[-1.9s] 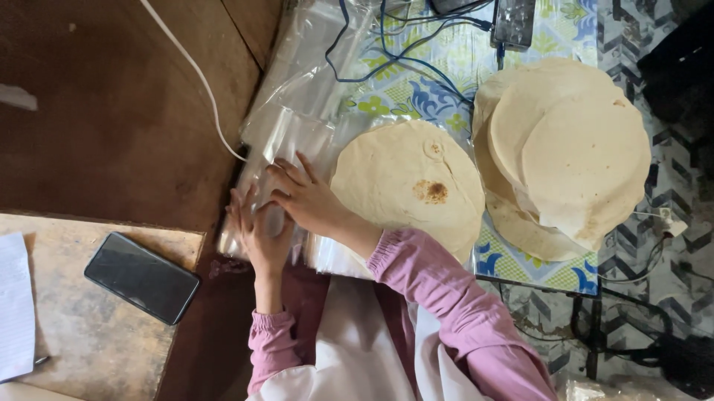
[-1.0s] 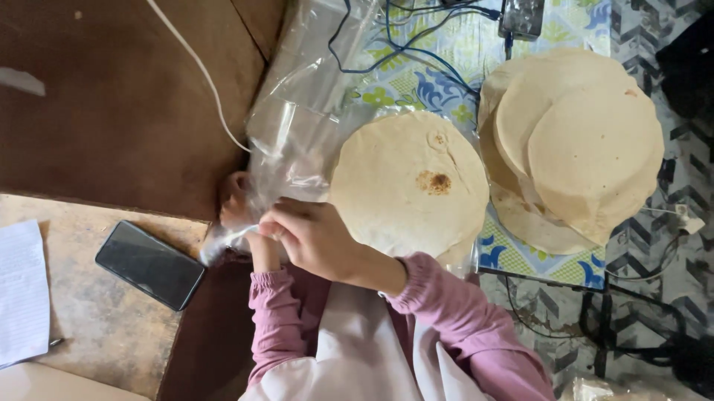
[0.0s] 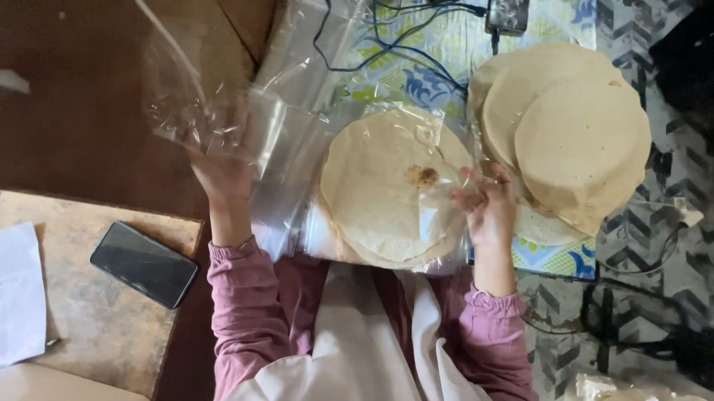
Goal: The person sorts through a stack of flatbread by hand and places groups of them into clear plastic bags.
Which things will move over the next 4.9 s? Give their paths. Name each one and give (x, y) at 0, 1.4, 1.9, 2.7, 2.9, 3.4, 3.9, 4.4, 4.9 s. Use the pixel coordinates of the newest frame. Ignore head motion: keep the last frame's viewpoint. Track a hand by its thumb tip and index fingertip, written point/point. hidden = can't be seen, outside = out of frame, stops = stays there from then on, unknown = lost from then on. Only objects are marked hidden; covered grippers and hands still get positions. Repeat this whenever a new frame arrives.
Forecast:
clear plastic sheet: (201, 89) (231, 183) (231, 183) (231, 183) (231, 183) (231, 183) (192, 184) (205, 179) (216, 139)
left hand: (190, 130)/(206, 109) (335, 181)/(327, 181) (340, 181)/(332, 184) (320, 199)/(304, 199) (319, 202)/(309, 197) (300, 210)/(301, 202) (266, 201)/(259, 192) (255, 198)/(243, 186) (270, 136)/(270, 124)
right hand: (490, 180)/(492, 164) (468, 193)/(472, 174) (464, 190)/(466, 172) (462, 232)/(463, 206) (460, 238)/(459, 219) (524, 160)/(555, 137) (535, 152)/(543, 136) (651, 112)/(665, 103) (662, 133)/(660, 138)

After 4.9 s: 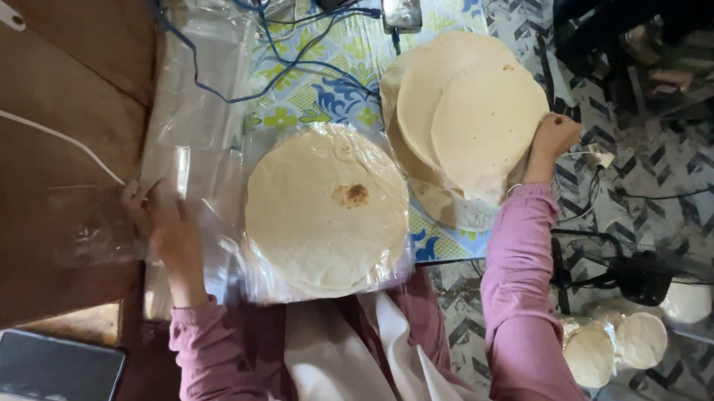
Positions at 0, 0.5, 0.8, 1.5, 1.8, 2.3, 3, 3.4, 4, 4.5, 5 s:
clear plastic sheet: (98, 226) (89, 246) stops
left hand: (175, 197)/(172, 185) (169, 242)/(169, 237) (175, 256)/(176, 254) (176, 278)/(175, 272) (173, 280)/(171, 272) (182, 279)/(180, 271) (186, 282)/(185, 276) (187, 285)/(183, 281) (198, 287)/(194, 281) (196, 291)/(193, 283) (204, 289)/(202, 281)
right hand: (553, 111)/(553, 115) (567, 117)/(570, 118) (561, 124)/(562, 118) (554, 92)/(552, 89) (570, 82)/(570, 72) (560, 99)/(565, 91) (590, 102)/(583, 102) (536, 113)/(537, 110) (423, 154)/(439, 128) (451, 141)/(454, 136) (413, 159)/(439, 124)

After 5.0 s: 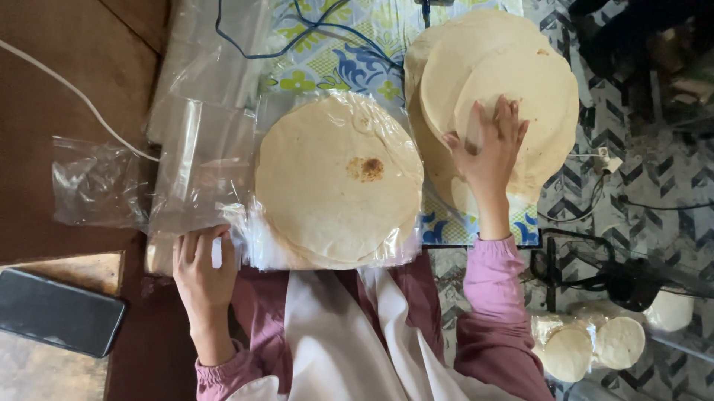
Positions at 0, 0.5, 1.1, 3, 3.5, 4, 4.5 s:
round flatbread with small brown marks: (519, 109) (520, 113) (522, 111) (452, 322) (333, 162) (331, 155) (329, 169)
left hand: (223, 236)/(222, 227) (229, 234)/(229, 225) (339, 230)/(335, 203) (359, 341)/(370, 319) (281, 172)/(271, 149) (272, 185)/(232, 154) (239, 190)/(209, 172)
right hand: (444, 138)/(478, 105) (473, 131)/(479, 128) (484, 123)/(486, 123) unknown

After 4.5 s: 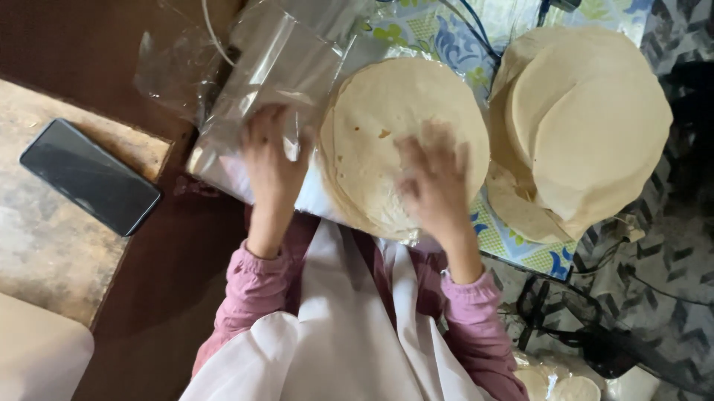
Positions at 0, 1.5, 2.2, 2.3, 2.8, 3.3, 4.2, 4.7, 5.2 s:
clear plastic sheet: (178, 69) (406, 151) (411, 158) (411, 158) (413, 160) (408, 157) (402, 158) stops
plain round flatbread: (599, 131) (599, 131) (599, 131) (599, 131) (599, 131) (599, 131) (599, 131) (599, 131) (622, 156)
left hand: (304, 135)/(284, 105) (329, 102)/(332, 87) (323, 108)/(339, 130) (332, 117)/(340, 127) (334, 158)/(332, 141) (316, 181)/(308, 154) (413, 160)/(393, 100) (416, 168)/(394, 106) (415, 167)/(392, 108)
right hand: (416, 169)/(427, 129) (445, 220)/(459, 164) (484, 164)/(499, 135) (484, 161)/(509, 130) (481, 170)/(528, 131) (473, 209)/(517, 171) (437, 156)/(469, 123) (532, 163)/(555, 143) (536, 178)/(573, 147)

